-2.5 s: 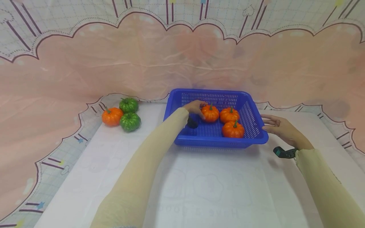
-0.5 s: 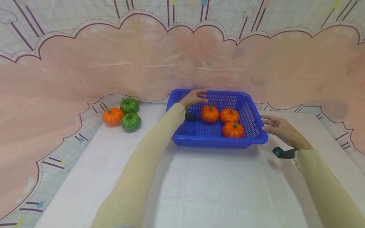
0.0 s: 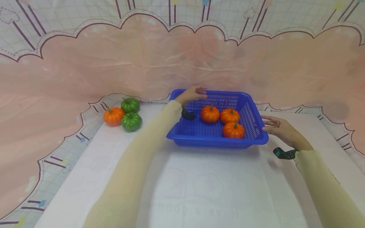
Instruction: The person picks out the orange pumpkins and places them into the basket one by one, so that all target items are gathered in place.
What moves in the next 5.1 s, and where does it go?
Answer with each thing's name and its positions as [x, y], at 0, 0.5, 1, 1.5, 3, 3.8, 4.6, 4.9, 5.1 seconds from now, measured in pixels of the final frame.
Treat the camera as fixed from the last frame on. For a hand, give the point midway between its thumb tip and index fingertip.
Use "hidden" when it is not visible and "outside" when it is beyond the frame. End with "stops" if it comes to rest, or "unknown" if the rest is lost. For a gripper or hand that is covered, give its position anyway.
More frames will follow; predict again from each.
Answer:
left hand: [203, 92] [198, 89] [189, 85] [174, 83] [128, 85] [110, 93] [102, 104] [102, 107] [102, 109]

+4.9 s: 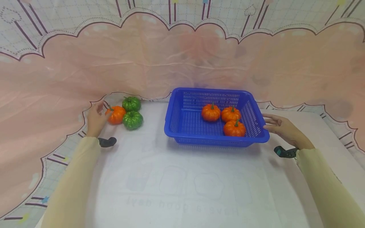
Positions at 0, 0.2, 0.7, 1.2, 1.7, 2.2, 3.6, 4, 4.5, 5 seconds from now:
left hand: [103, 106] [103, 108] [105, 112] [108, 114] stops

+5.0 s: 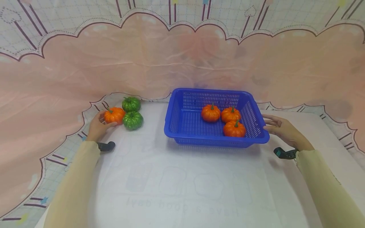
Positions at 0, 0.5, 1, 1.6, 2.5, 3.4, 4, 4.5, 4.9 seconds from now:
small orange pumpkin: [115, 116] [113, 116] [112, 115] [111, 110] [115, 103] [130, 100] [141, 99] [154, 97] [165, 98]
left hand: [108, 116] [106, 115] [105, 114] [103, 110] [108, 102] [122, 98] [132, 97] [147, 95] [159, 95]

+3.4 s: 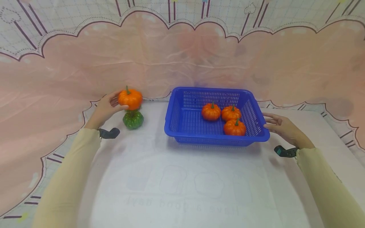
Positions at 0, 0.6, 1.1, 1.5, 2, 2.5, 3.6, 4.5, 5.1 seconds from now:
small orange pumpkin: [130, 99] [141, 98] [154, 96] [165, 96] [178, 98] [191, 100] [207, 108] [211, 119] [211, 125]
left hand: [122, 97] [132, 96] [147, 93] [159, 94] [170, 95] [185, 97] [202, 105] [207, 115] [209, 121]

